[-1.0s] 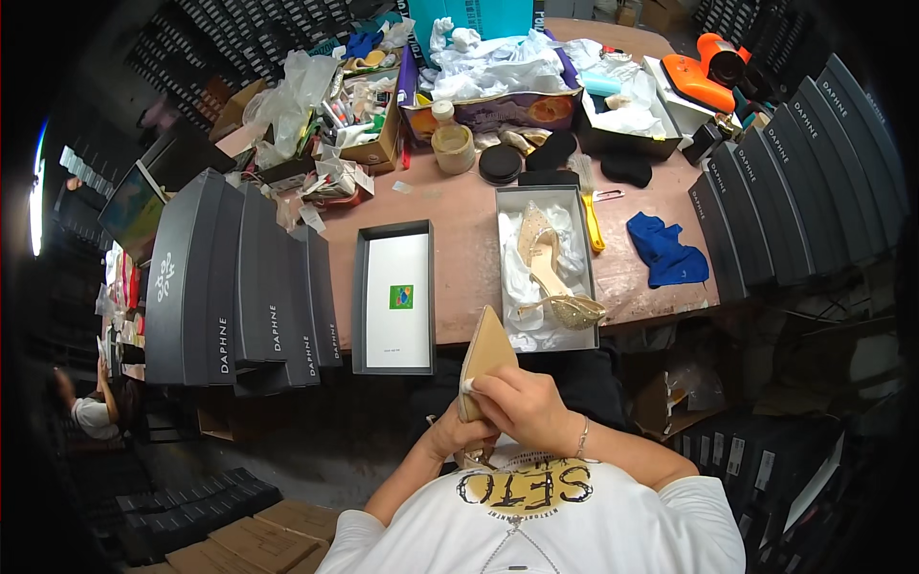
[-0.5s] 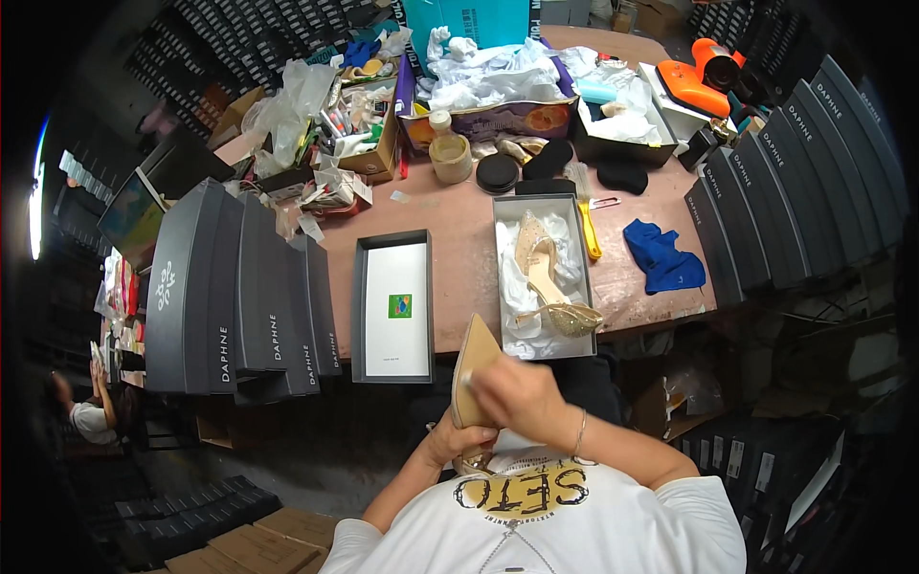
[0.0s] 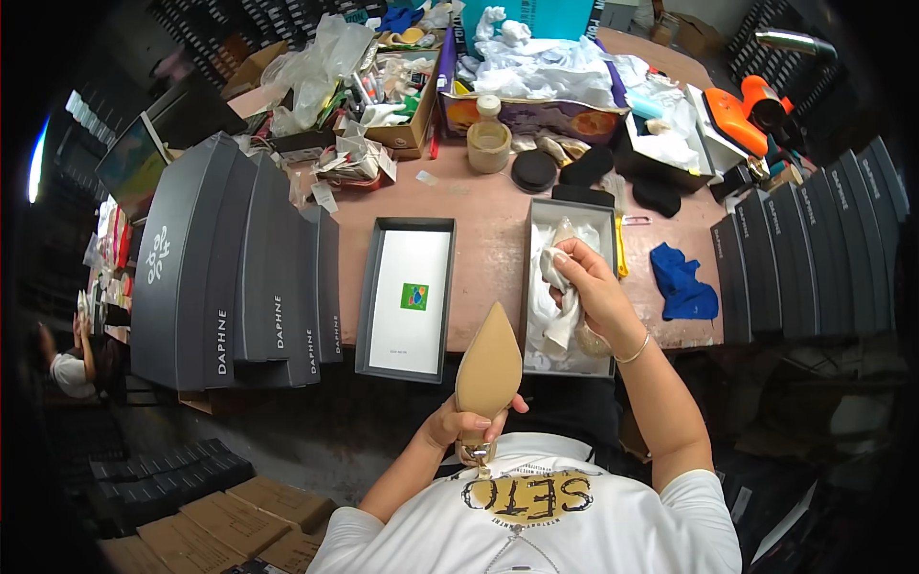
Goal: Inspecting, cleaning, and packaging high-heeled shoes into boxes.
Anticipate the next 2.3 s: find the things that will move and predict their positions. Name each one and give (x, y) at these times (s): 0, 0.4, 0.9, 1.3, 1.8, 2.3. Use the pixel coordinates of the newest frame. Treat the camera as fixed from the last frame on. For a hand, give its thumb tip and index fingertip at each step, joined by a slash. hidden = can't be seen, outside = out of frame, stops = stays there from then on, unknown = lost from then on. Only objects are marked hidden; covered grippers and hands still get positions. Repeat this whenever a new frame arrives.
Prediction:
gold high-heeled shoe with tan sole: (487, 376) (468, 312) (465, 302) (455, 307) (457, 333) (490, 393)
white cleaning cloth: (559, 291) (521, 142) (492, 114) (588, 168) (516, 159) (497, 341)
clear plastic bottle with white cap: (488, 115) (488, 115) (485, 123) (547, 129) (492, 119) (493, 122)
left hand: (483, 423)/(517, 403) (458, 332)/(498, 295) (457, 325)/(492, 288) (454, 332)/(480, 281) (470, 380)/(481, 311) (507, 440)/(515, 428)
right hand: (556, 256)/(547, 260) (511, 102)/(511, 94) (486, 127)/(488, 100) (603, 145)/(608, 146) (500, 117)/(502, 111) (503, 362)/(503, 351)

